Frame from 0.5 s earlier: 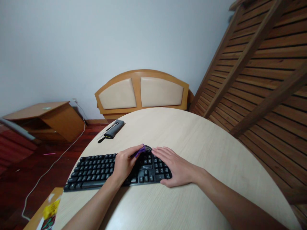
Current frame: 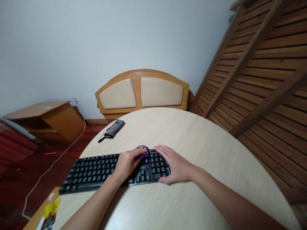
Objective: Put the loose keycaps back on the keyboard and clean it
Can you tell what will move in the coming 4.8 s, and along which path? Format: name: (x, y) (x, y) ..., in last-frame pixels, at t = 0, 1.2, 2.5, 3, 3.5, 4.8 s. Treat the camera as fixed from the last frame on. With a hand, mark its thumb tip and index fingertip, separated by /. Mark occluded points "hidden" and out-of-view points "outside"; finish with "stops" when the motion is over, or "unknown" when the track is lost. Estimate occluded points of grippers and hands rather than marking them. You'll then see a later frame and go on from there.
black keyboard: (118, 171) (115, 171) (116, 171) (113, 173) (110, 175) (109, 176)
purple cleaning cloth: (144, 153) (148, 158) (151, 176) (145, 155) (151, 163) (148, 161)
left hand: (142, 156)/(148, 151) (145, 159)/(151, 153) (152, 175)/(161, 173) (143, 156)/(148, 150) (146, 165)/(156, 161) (147, 162)/(153, 157)

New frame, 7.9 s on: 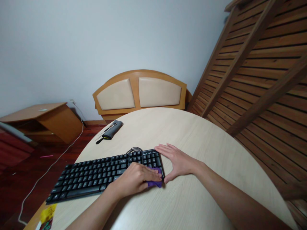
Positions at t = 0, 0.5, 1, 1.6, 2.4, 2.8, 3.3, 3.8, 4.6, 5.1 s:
black keyboard: (108, 174) (109, 174) (111, 173) (115, 170) (116, 170) (118, 169) (123, 164) (125, 164) (126, 164) (129, 163)
purple cleaning cloth: (155, 178) (157, 176) (157, 184) (138, 152) (143, 158) (144, 163) (148, 169) (151, 178) (136, 152) (142, 155)
left hand: (156, 182)/(165, 183) (155, 177)/(164, 174) (158, 187)/(167, 189) (136, 152)/(141, 147) (142, 161)/(149, 158) (143, 165)/(152, 163) (148, 173)/(157, 171) (149, 177)/(159, 176) (135, 154)/(141, 149) (137, 159)/(147, 154)
right hand: (165, 183)/(154, 149) (166, 183)/(154, 149) (167, 180)/(156, 147) (166, 181)/(156, 149) (167, 177)/(155, 148) (167, 176)/(156, 147) (170, 171)/(159, 144) (170, 169)/(160, 144) (161, 175)/(153, 151) (163, 170)/(156, 148)

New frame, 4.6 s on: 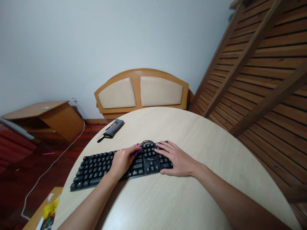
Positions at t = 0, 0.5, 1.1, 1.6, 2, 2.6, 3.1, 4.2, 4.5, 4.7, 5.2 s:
black keyboard: (127, 162) (130, 162) (138, 156) (137, 158) (138, 157) (144, 154) (145, 155) (150, 153) (154, 153) (155, 153) (157, 152)
purple cleaning cloth: (138, 151) (143, 154) (150, 166) (134, 148) (142, 151) (150, 165) (145, 157) (148, 162) (146, 160) (135, 147) (143, 154)
left hand: (136, 153)/(142, 148) (138, 158)/(148, 154) (149, 170)/(158, 168) (132, 149)/(138, 143) (138, 154)/(145, 149) (150, 169)/(160, 166) (141, 158)/(149, 153) (147, 165)/(155, 163) (142, 159)/(150, 156) (131, 150)/(139, 144) (139, 156)/(147, 152)
right hand: (162, 174)/(154, 151) (164, 170)/(157, 148) (168, 160)/(162, 143) (164, 163)/(163, 152) (160, 171)/(152, 155) (166, 164)/(158, 150) (164, 164)/(160, 153) (167, 161)/(164, 152) (166, 158)/(168, 152) (166, 157)/(169, 153) (165, 158)/(167, 150)

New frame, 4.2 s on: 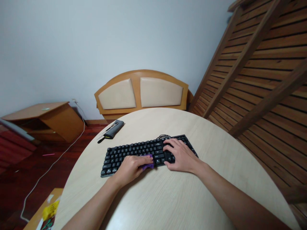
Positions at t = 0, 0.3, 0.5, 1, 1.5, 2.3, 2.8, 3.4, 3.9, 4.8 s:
black keyboard: (151, 153) (154, 153) (155, 153) (157, 153) (159, 152) (161, 151) (161, 150) (165, 148) stops
purple cleaning cloth: (148, 163) (146, 160) (136, 147) (143, 154) (148, 163) (132, 146) (140, 152) (133, 146) (133, 147) (145, 157)
left hand: (147, 165)/(155, 163) (142, 160)/(150, 156) (132, 151)/(139, 145) (139, 157)/(147, 153) (146, 166)/(155, 163) (129, 149)/(133, 143) (137, 154)/(143, 149) (131, 148)/(135, 142) (131, 150)/(135, 144) (142, 159)/(149, 154)
right hand: (167, 162)/(165, 152) (166, 159)/(168, 153) (166, 158)/(169, 153) (165, 159)/(167, 150) (164, 164)/(161, 144) (165, 163)/(162, 144) (164, 161)/(162, 143) (166, 158)/(165, 140) (166, 156)/(166, 139) (164, 155)/(166, 139)

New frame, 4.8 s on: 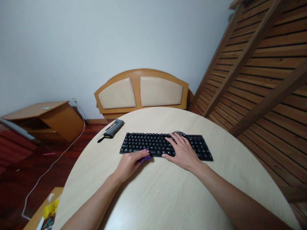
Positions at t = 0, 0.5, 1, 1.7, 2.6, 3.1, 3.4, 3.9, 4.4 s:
purple cleaning cloth: (145, 157) (128, 145) (135, 147) (137, 149) (146, 156) (157, 151) (188, 126) (214, 131) (214, 131)
left hand: (142, 158)/(149, 153) (127, 146)/(129, 141) (132, 151)/(138, 145) (132, 156)/(143, 149) (148, 158)/(152, 153) (149, 158)/(150, 147) (147, 159)/(148, 146) stops
right hand: (164, 154)/(166, 138) (165, 153)/(165, 138) (165, 153)/(165, 139) (165, 153)/(165, 140) (161, 158)/(159, 143) (162, 149)/(160, 148) (191, 126)/(190, 125) (216, 130)/(216, 127) (213, 133)/(211, 130)

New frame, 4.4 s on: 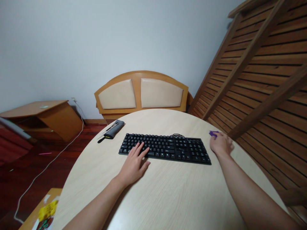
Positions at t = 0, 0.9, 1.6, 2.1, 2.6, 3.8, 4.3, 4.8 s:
black keyboard: (165, 148) (165, 148) (165, 148) (165, 148) (165, 148) (168, 141) (170, 142) (172, 141)
small thin cleaning brush: (112, 127) (112, 127) (114, 127) (117, 129) (120, 132) (133, 136) (134, 135) (127, 139)
left hand: (147, 161)/(149, 148) (109, 136)/(107, 131) (111, 129)/(111, 129) unknown
right hand: (213, 136)/(211, 133) (198, 129)/(194, 131) (197, 129)/(193, 132) (197, 129)/(193, 131) (196, 129)/(192, 132) (173, 139)/(171, 133) stops

